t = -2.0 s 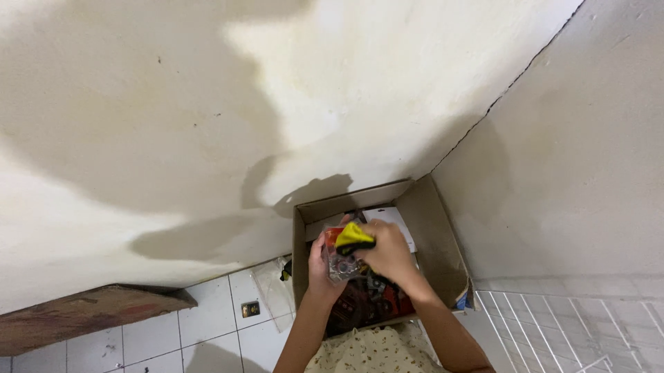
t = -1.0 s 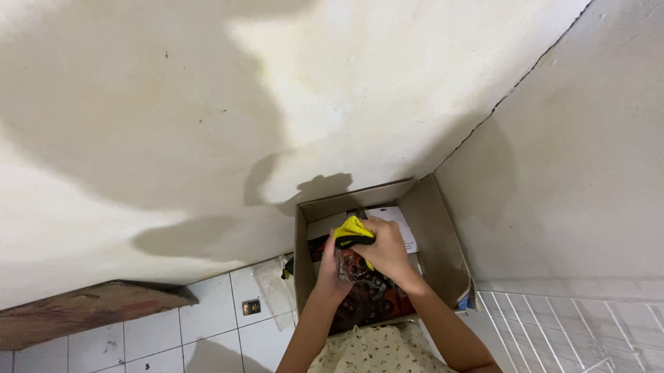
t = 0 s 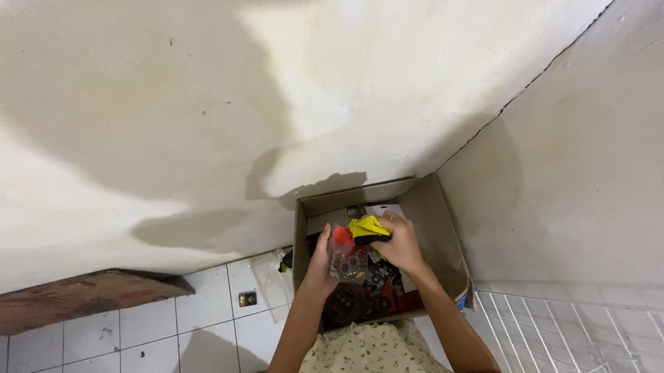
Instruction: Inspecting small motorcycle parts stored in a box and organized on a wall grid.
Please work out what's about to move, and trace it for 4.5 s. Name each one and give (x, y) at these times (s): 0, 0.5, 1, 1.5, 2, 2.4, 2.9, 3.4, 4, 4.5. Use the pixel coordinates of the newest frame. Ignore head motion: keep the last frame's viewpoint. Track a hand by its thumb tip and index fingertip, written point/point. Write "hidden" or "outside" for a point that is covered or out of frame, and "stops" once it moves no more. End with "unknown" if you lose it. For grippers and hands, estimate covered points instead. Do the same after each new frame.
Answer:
yellow and black cloth: (368, 230) (362, 247) (356, 235) (366, 246) (351, 269) (362, 240) (360, 236) (344, 282) (381, 250) (371, 254)
clear roller packet with red label: (348, 254) (341, 253) (349, 263) (331, 238) (327, 234) (331, 235) (336, 244) (337, 237) (338, 239) (323, 242)
left hand: (329, 225)/(349, 226) (327, 217)/(353, 219) (335, 225)/(354, 224) (303, 219)/(330, 206) (302, 227)/(321, 206) (299, 230)/(322, 207) (310, 219)/(336, 211) (311, 231)/(334, 212) (308, 226)/(324, 213) (292, 239)/(317, 214)
right hand: (373, 240)/(366, 224) (371, 256)/(363, 240) (360, 251)/(356, 234) (366, 257)/(364, 244) (348, 276)/(345, 253) (360, 255)/(362, 238) (365, 251)/(359, 229) (344, 293)/(333, 274) (361, 263)/(371, 236) (355, 258)/(361, 244)

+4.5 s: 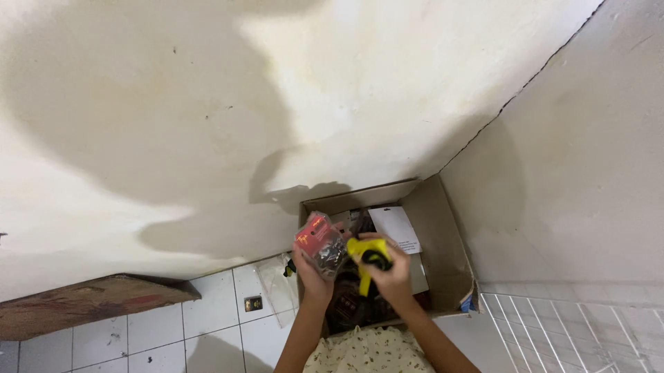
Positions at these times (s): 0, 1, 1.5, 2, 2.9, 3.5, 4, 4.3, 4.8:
yellow and black cloth: (370, 256) (357, 232) (337, 261) (349, 267) (351, 254) (350, 256) (365, 243) (360, 249) (351, 258)
clear roller packet with red label: (323, 245) (338, 252) (324, 238) (340, 240) (343, 274) (343, 277) (343, 259) (341, 258) (339, 241)
left hand: (292, 242)/(317, 216) (322, 250)/(346, 239) (289, 236)/(322, 216) (308, 228)/(344, 224) (348, 233)/(357, 242) (344, 236)/(352, 238) (335, 227)/(346, 226) (333, 222)/(347, 228) (322, 219)/(338, 222)
right hand: (355, 260)/(361, 246) (351, 236)/(356, 226) (330, 271)/(329, 255) (350, 278)/(345, 255) (346, 267)/(347, 244) (355, 272)/(351, 247) (362, 267)/(364, 239) (363, 273)/(361, 247) (356, 270)/(361, 248)

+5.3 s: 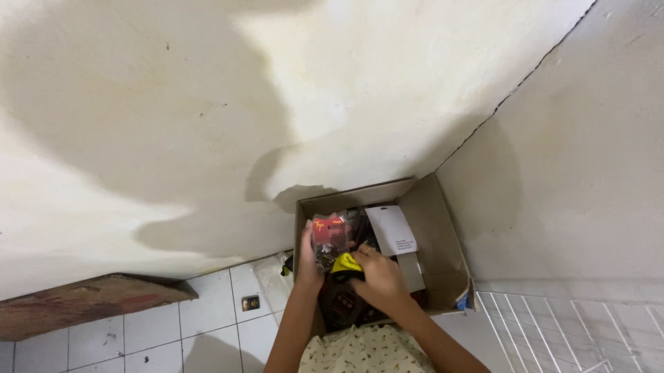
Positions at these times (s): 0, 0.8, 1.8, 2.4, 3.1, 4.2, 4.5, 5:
yellow and black cloth: (347, 266) (355, 228) (354, 229) (360, 239) (343, 278) (364, 263) (371, 284) hidden
clear roller packet with red label: (330, 241) (338, 250) (335, 249) (327, 240) (333, 243) (326, 246) (332, 252) (412, 334)
left hand: (310, 215)/(329, 213) (319, 226)/(337, 225) (311, 233)/(330, 219) (307, 239)/(325, 216) (307, 233)/(332, 218) (299, 238)/(328, 221) (303, 240)/(330, 221) unknown
right hand: (357, 282)/(353, 261) (350, 243)/(360, 224) (352, 243)/(354, 224) (351, 256)/(353, 237) (355, 288)/(350, 267) (365, 272)/(363, 251) (374, 278)/(377, 261) (409, 358)/(412, 331)

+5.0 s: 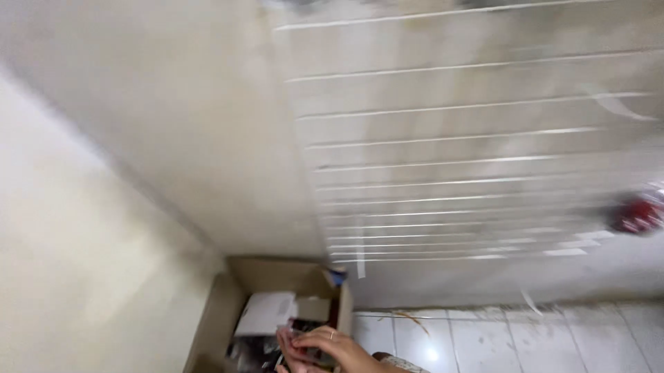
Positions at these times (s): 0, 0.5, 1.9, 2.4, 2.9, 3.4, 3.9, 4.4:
clear roller packet with red label: (298, 348) (418, 369) outside outside outside outside hidden hidden
right hand: (313, 366)/(300, 346) outside outside outside outside (661, 334)/(650, 333) (445, 359)/(441, 365) (283, 339)/(285, 343)

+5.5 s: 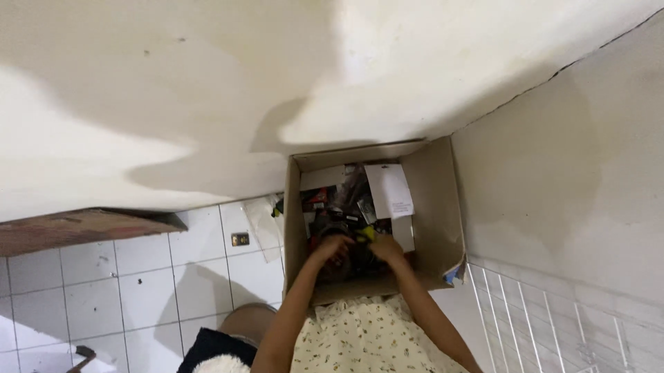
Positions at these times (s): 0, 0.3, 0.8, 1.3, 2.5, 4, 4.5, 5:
yellow and black cloth: (366, 234) (396, 219) (408, 217) (408, 204) (401, 202) stops
round clutch part in blister pack: (335, 247) (327, 252) (325, 237) (323, 232) (332, 186) (344, 226) stops
left hand: (344, 236)/(348, 239) (314, 216)/(304, 213) (320, 221)/(309, 212) (314, 213)/(307, 209) (337, 191)/(318, 177) (315, 232)/(309, 233) (313, 227)/(308, 233) (314, 226)/(307, 230)
right hand: (371, 245)/(376, 242) (403, 222)/(408, 211) (429, 187)/(423, 194) (411, 191)/(412, 196) (398, 189)/(412, 194) (394, 191)/(415, 195) stops

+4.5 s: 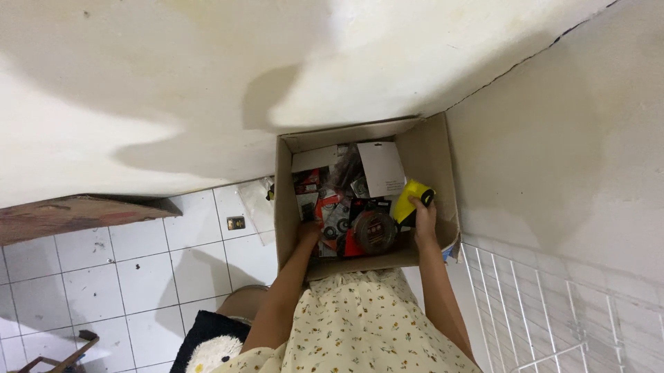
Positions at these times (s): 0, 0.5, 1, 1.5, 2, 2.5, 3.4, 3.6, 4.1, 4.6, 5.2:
yellow and black cloth: (413, 201) (410, 202) (413, 201) (413, 201) (412, 200) (410, 203) (407, 200) (396, 208) (366, 213) (356, 224) (352, 223)
clear roller packet with red label: hidden hidden hidden hidden hidden (315, 227) (329, 209) (322, 206) (329, 205) (326, 212) (319, 206)
left hand: (320, 225)/(316, 230) (321, 224)/(314, 227) (319, 224)/(316, 228) (319, 230)/(312, 231) (329, 222)/(330, 226) (326, 219)/(325, 217) (317, 221)/(316, 220) (312, 198)/(308, 194) (333, 204)/(328, 188) (315, 196)/(326, 183) (280, 191)/(307, 178)
right hand: (405, 190)/(427, 192) (406, 189)/(427, 193) (405, 191)/(426, 193) (405, 191)/(428, 193) (403, 190)/(424, 190) (401, 190)/(425, 194) (402, 189)/(420, 191) (391, 194)/(406, 192) (358, 201)/(369, 190) (348, 212)/(363, 197) (344, 210)/(352, 198)

